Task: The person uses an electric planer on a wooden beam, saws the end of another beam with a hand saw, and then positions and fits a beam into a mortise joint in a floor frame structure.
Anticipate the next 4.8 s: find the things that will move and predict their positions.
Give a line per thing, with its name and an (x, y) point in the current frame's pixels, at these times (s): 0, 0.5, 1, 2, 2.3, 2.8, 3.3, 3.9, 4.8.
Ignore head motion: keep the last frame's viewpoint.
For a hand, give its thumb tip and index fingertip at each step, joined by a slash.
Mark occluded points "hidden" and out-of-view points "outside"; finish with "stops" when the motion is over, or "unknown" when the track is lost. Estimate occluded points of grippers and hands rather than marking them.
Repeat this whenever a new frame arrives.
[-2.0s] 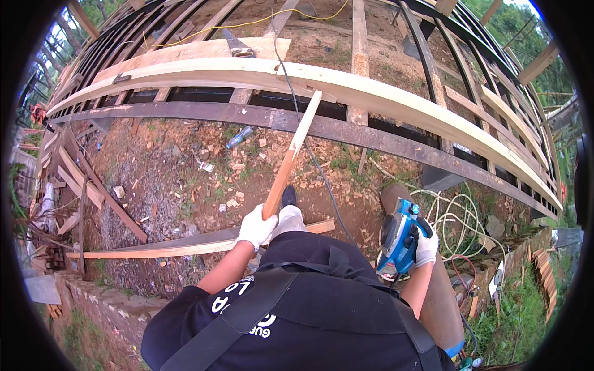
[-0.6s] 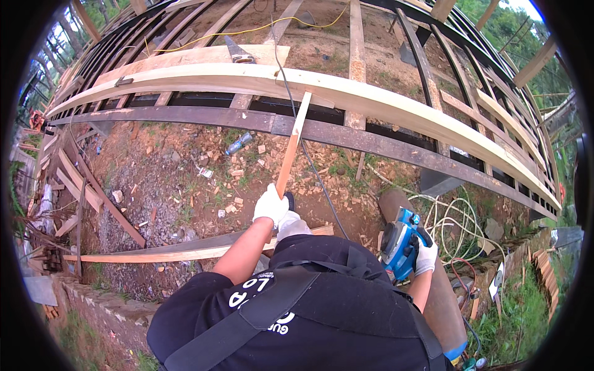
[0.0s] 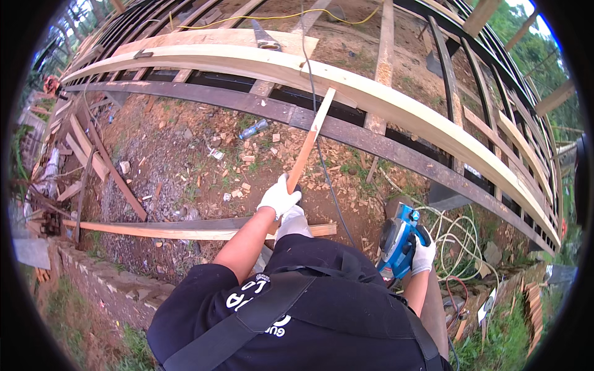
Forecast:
blue electric planer: (399, 243) (422, 168) (409, 103) (362, 66) (356, 59) (367, 57) (379, 70) (379, 73) (384, 77)
thin reddish wooden stick: (309, 143) (298, 159) stops
left hand: (298, 193)/(285, 179) (283, 180)/(281, 184) (238, 180)/(234, 184) (187, 53)/(179, 68) (186, 53)/(191, 66) (266, 77)/(258, 84) (311, 154)/(294, 161) (306, 169)/(293, 173) (325, 122)/(302, 118)
right hand: (414, 237)/(418, 227) (437, 159)/(437, 152) (420, 95)/(418, 84) (386, 63)/(386, 58) (388, 69)/(386, 60) (377, 75)/(375, 67) (374, 73)/(368, 62) (378, 71)/(371, 61) (399, 89)/(389, 77)

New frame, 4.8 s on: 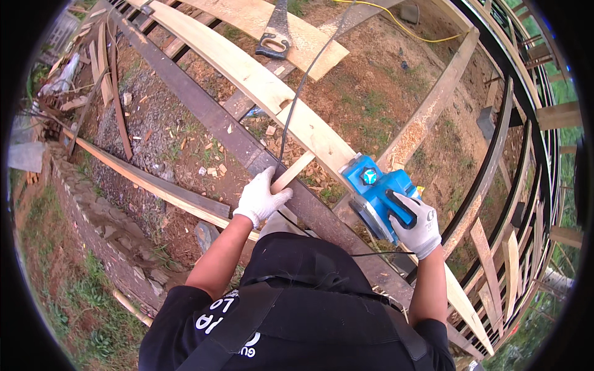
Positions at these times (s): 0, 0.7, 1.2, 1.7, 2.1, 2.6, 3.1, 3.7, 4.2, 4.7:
blue electric planer: (381, 197) (372, 239) (382, 246) (385, 224) (385, 199) (396, 198) (401, 192) (396, 212) stops
left hand: (287, 192)/(268, 170) (286, 198)/(284, 192) (280, 217)/(281, 207) (298, 190)/(291, 184) (255, 218)/(241, 202) (228, 279)/(220, 276) (239, 287)/(240, 285) (263, 320)/(266, 319) (191, 322)/(194, 321) (198, 300)/(202, 299)
right hand: (391, 217)/(392, 193) (389, 261)/(390, 243) (399, 252)/(403, 233) (401, 257)/(404, 230) (398, 218)/(409, 180) (410, 207)/(420, 181) (422, 199)/(426, 179) (331, 210)/(321, 187) (280, 256)/(281, 248) (245, 282)/(248, 274)

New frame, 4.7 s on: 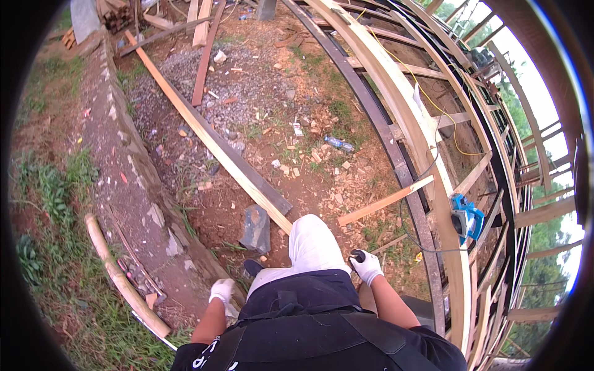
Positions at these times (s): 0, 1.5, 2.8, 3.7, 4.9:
small wooden-handled hatchet: hidden (352, 17) (301, 211) (295, 217) (294, 214)
left hand: (232, 279)/(232, 280) (349, 23)/(356, 23) (438, 158)/(444, 157) (437, 160)/(440, 160) (437, 161)/(439, 160)
right hand: (352, 258)/(355, 252) (332, 104)/(337, 114) (306, 199)/(306, 199) (295, 201)/(298, 205) (303, 203)/(302, 203)

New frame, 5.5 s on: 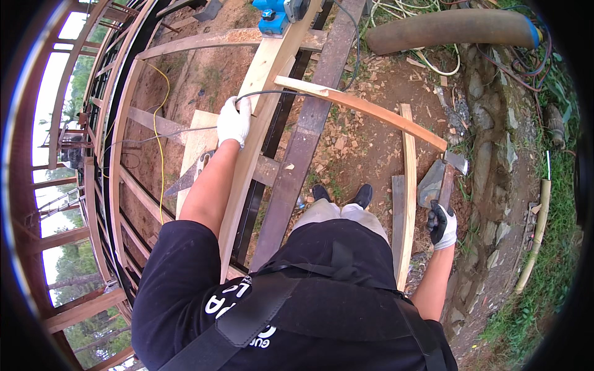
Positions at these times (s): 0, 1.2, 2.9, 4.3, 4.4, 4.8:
small wooden-handled hatchet: (446, 184) (448, 181) (445, 177) (187, 277) (187, 276) (191, 272)
right hand: (437, 203)/(435, 201) (439, 200)/(437, 198) (432, 191)/(431, 194) (219, 264)/(216, 250) (220, 261)/(215, 247) (274, 232)/(271, 216)

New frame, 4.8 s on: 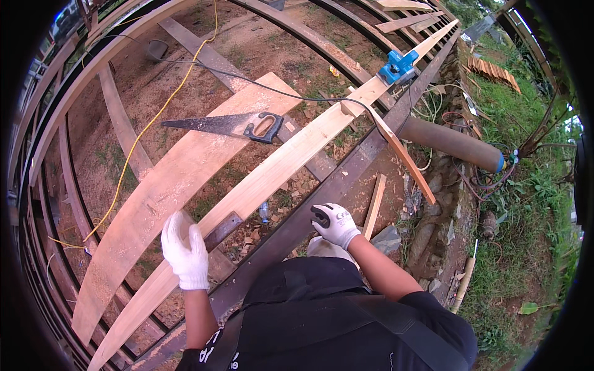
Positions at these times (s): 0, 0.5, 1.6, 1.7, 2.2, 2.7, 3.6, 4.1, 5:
hand saw with black handle: (232, 125) (232, 125) (232, 125) (232, 125) (232, 125) (232, 125) (219, 128) (241, 90) (482, 188)
black power cord: (351, 100) (351, 100) (347, 160) (327, 152) (367, 189) (363, 128) (349, 82) stops
left hand: (194, 226)/(181, 214) (350, 114)/(350, 95) (358, 155)/(348, 151) (329, 136)/(318, 131) (383, 170)/(371, 166) (379, 116)/(369, 111) (232, 126)/(226, 135) (254, 88)/(253, 88) (481, 195)/(473, 185)
right hand: (314, 224)/(315, 208) (380, 246)/(383, 242) (388, 182)/(388, 177) (393, 184)/(394, 183) (416, 221)/(418, 220) (439, 158)/(441, 156) (394, 193)/(394, 183) (390, 280)/(391, 280) (476, 221)/(482, 213)

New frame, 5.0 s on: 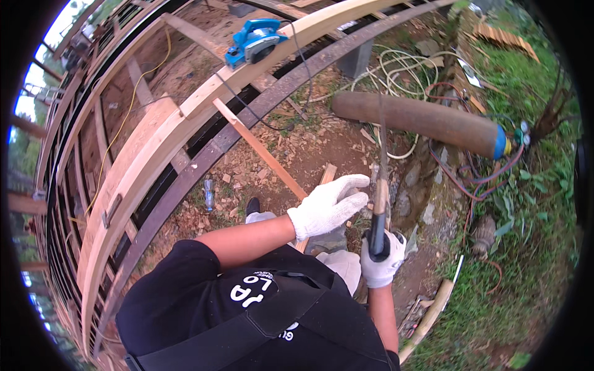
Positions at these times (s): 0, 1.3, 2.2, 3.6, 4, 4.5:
blue electric planer: (254, 42) (254, 42) (303, 16) stops
hand saw with black handle: (381, 181) (393, 3) outside (234, 64) (244, 52) (242, 54)
black power cord: (230, 91) (277, 5) (214, 41) stops
left hand: (355, 195)/(351, 175) outside (314, 8)/(309, 9) (244, 127)/(244, 136) (246, 127)/(246, 136) (215, 107)/(227, 115)
right hand: (366, 239)/(377, 227) (424, 26)/(421, 22) (392, 3)/(392, 2) (255, 42)/(247, 42) (268, 27)/(257, 27) (265, 30)/(254, 30)

